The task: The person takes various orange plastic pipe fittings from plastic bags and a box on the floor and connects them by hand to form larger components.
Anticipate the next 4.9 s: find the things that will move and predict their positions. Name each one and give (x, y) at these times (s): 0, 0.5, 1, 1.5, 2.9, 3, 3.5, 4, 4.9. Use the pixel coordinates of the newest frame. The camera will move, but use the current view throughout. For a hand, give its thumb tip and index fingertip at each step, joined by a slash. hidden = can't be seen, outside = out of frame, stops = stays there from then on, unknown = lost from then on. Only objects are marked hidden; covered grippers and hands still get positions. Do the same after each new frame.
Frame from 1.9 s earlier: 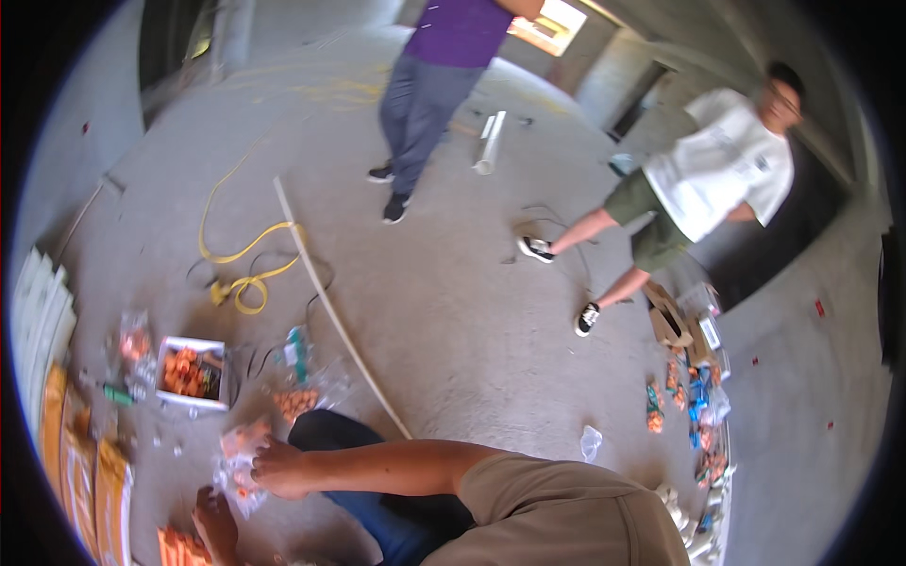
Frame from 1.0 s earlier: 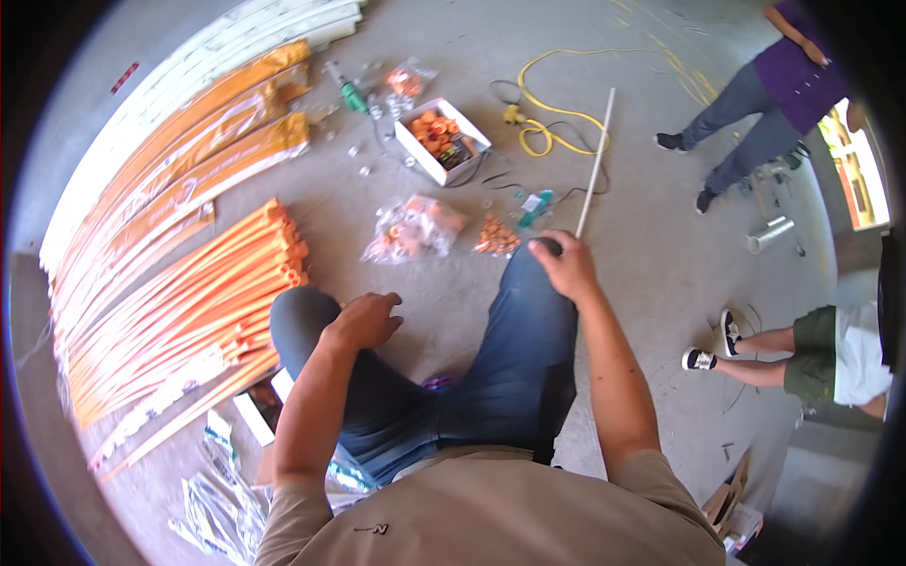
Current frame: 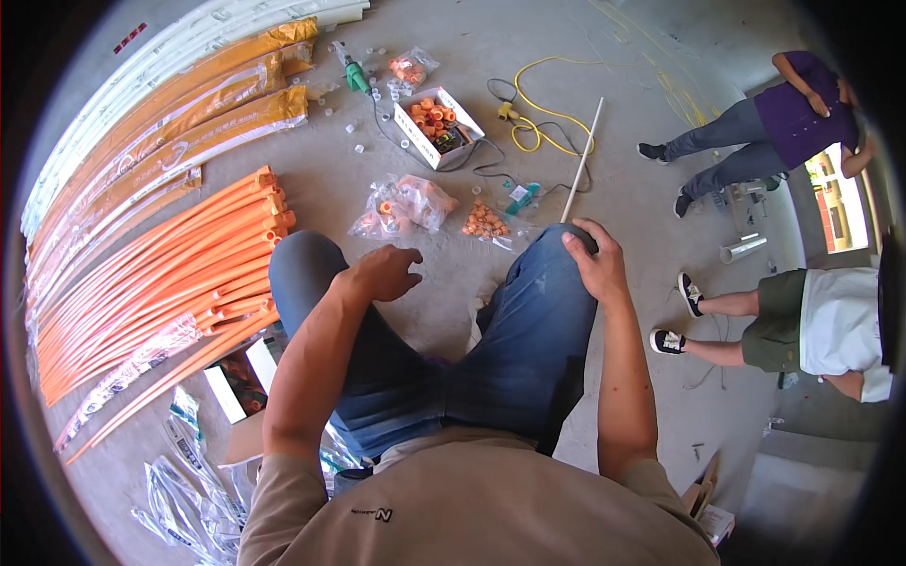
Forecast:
left hand: (416, 274)/(416, 256) (421, 262)/(421, 244) (417, 264)/(416, 246) (361, 234)/(356, 228) (423, 453)/(425, 445) (424, 453)/(427, 445) (407, 410)/(410, 406) (314, 196)/(316, 192) (368, 225)/(366, 216)
right hand: (567, 234)/(578, 221) (603, 260)/(626, 252) (599, 343)/(613, 357) (546, 283)/(557, 292) (512, 288)/(519, 286) (504, 298)/(511, 294) (467, 427)/(461, 417) (494, 187)/(493, 182) (499, 190)/(493, 195)

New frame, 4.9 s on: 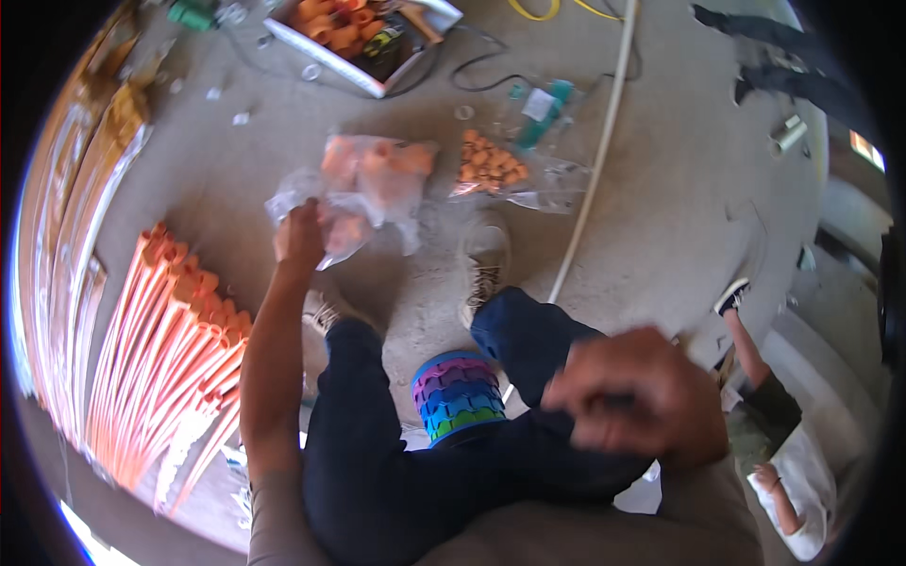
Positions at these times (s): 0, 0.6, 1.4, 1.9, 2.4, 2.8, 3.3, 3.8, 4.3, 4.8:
orange threaded elbow fitting: hidden (311, 219) (347, 248) (375, 262) (340, 279) outside outside (434, 564) (389, 554) (299, 464)
clear bag of small orange plugs: (505, 170) (541, 174) (505, 178) (497, 174) (523, 199) stops
left hand: (323, 218)/(315, 202) (282, 221)/(308, 203) (328, 254)/(345, 222) (373, 269)/(380, 245) (327, 272)/(351, 234) outside/(466, 562) outside/(454, 550) outside/(460, 526) outside/(389, 509) (270, 473)/(298, 423)
right hand: (577, 431)/(561, 401) (615, 180)/(610, 182) (533, 202)/(524, 189) (510, 197)/(519, 174) (591, 250)/(582, 251) outside outside outside (446, 537)/(462, 491) outside/(455, 496)

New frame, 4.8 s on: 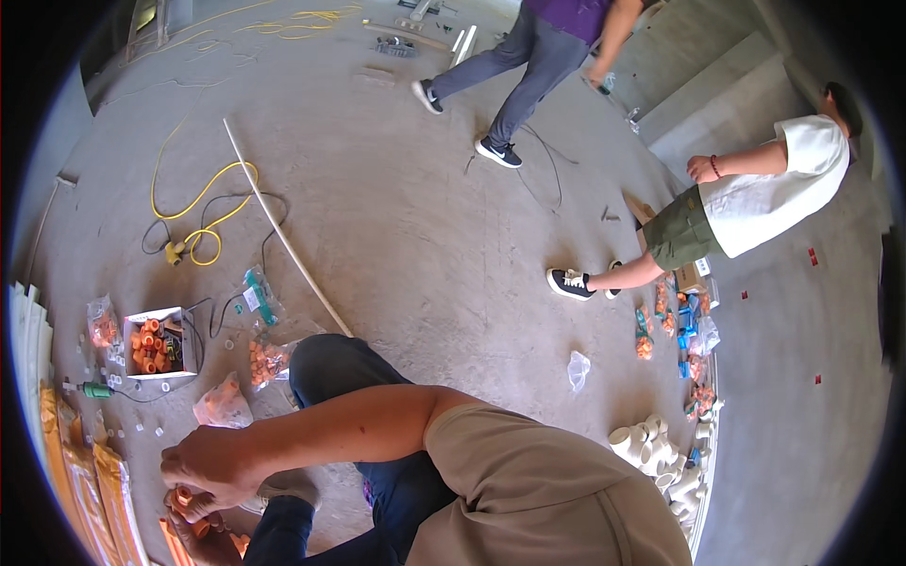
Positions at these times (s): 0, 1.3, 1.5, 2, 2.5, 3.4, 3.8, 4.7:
orange threaded elbow fitting: (190, 509) (173, 490) hidden hidden hidden (210, 516) (207, 495) (192, 527)
left hand: (173, 505)/(180, 489) (168, 494)/(172, 475) (160, 503)/(164, 483) (174, 491)/(173, 475) (172, 490)/(185, 478) (215, 507)/(197, 492) (197, 487)/(204, 471) (162, 517)/(173, 511)
right hand: (190, 501)/(197, 474) (184, 491)/(194, 469) (175, 495)/(206, 484) (178, 480)/(201, 469) (183, 483)/(198, 469) (193, 489)/(220, 492) (185, 464)/(216, 472) (220, 316)/(237, 324)

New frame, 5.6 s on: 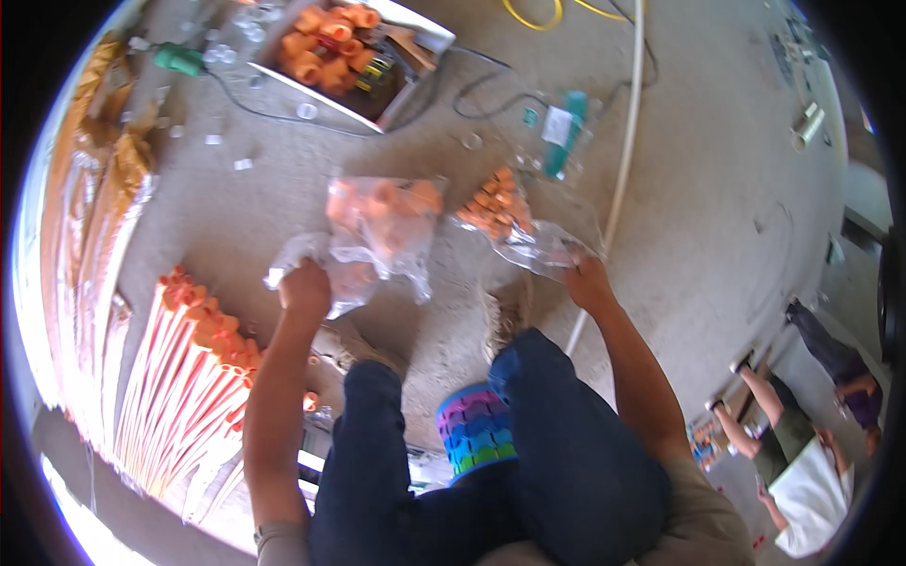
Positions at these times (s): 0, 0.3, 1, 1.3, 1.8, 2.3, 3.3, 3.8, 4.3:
orange threaded elbow fitting: hidden hidden (370, 359) (321, 355) (296, 528) outside outside outside (375, 545)
orange threaded elbow fitting: (301, 290) (300, 286) (393, 306) (336, 299) (271, 513) outside outside outside outside
small orange threaded plug: hidden hidden (368, 383) (319, 380) (359, 495) outside outside outside hidden
small orange threaded plug: hidden hidden hidden hidden (625, 323) outside outside outside hidden
clear bag of small orange plugs: (515, 221) (522, 225) (509, 218) (479, 212) (597, 286) stops
left hand: (319, 276)/(310, 267) (308, 297)/(292, 268) (379, 314)/(389, 279) (321, 302)/(328, 277) (270, 521)/(239, 427) outside outside outside outside/(347, 509)
right hand: (565, 260)/(560, 251) (580, 273)/(574, 261) (522, 214)/(509, 203) (495, 215)/(494, 202) (627, 316)/(623, 310) outside outside outside outside/(495, 565)

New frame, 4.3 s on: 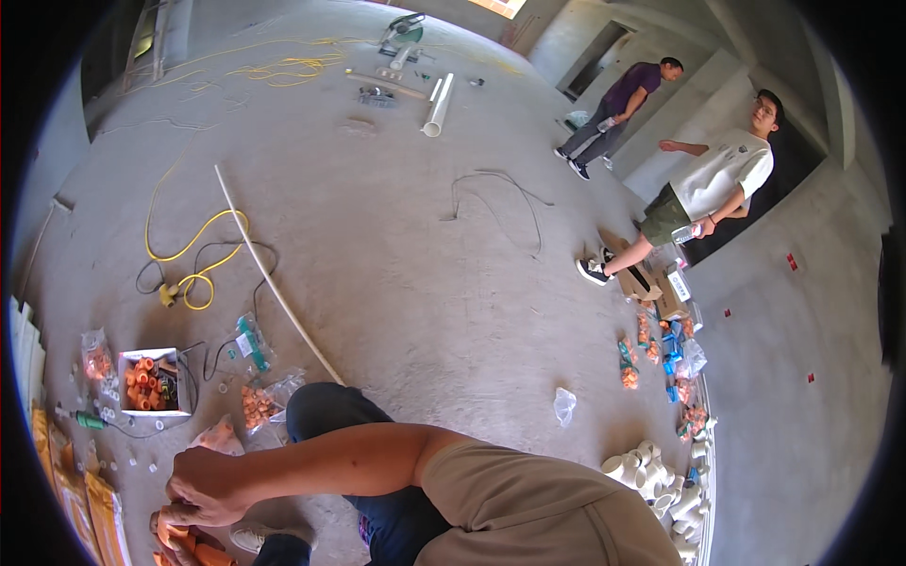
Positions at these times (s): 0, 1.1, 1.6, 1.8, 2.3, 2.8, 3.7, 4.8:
orange threaded elbow fitting: (210, 555) hidden hidden hidden (230, 545) (221, 564) (228, 552) (180, 431)
orange threaded elbow fitting: (170, 529) (165, 502) (171, 511) (174, 509) (183, 505) (186, 523) (190, 537) (154, 429)
small orange threaded plug: hidden hidden hidden hidden (253, 562) outside hidden (206, 430)
small orange threaded plug: hidden hidden hidden hidden hidden (191, 502) hidden (166, 400)
left hand: (160, 533)/(175, 518) (156, 524)/(173, 505) (172, 514)/(181, 496) (178, 511)/(181, 492) (182, 503)/(180, 483) (173, 514)/(197, 498) (208, 527)/(176, 506) (205, 508)/(200, 500)
right hand: (183, 519)/(183, 493) (170, 502)/(176, 481) (181, 511)/(180, 489) (175, 485)/(200, 482) (178, 484)/(187, 473) (185, 511)/(184, 484) (178, 494)/(203, 497) (158, 421)/(171, 416)

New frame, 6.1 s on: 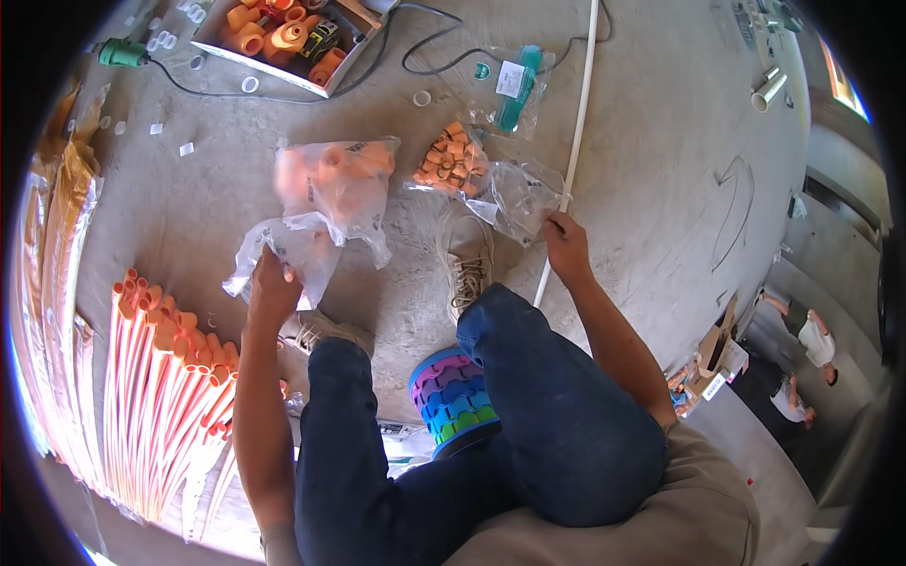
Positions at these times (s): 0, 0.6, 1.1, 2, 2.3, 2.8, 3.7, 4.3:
orange fitting in clear wrapper: hidden (275, 329) (310, 320) (282, 279) (266, 465) outside (516, 523) outside
handful of small orange plugs: hidden hidden hidden (587, 261) (728, 364) outside (546, 519) (655, 399)
clear bag of small orange plugs: (478, 175) (466, 170) (453, 166) (479, 179) stops
left hand: (299, 265)/(287, 243) (236, 310)/(266, 295) (298, 321)/(303, 283) (284, 291)/(282, 241) (325, 509)/(204, 380) outside (499, 520)/(498, 499) outside
right hand: (546, 222)/(544, 219) (488, 185)/(487, 172) (459, 168)/(453, 168) (589, 240)/(575, 254) (779, 343)/(710, 350) outside (510, 546)/(517, 516) (657, 415)/(638, 384)

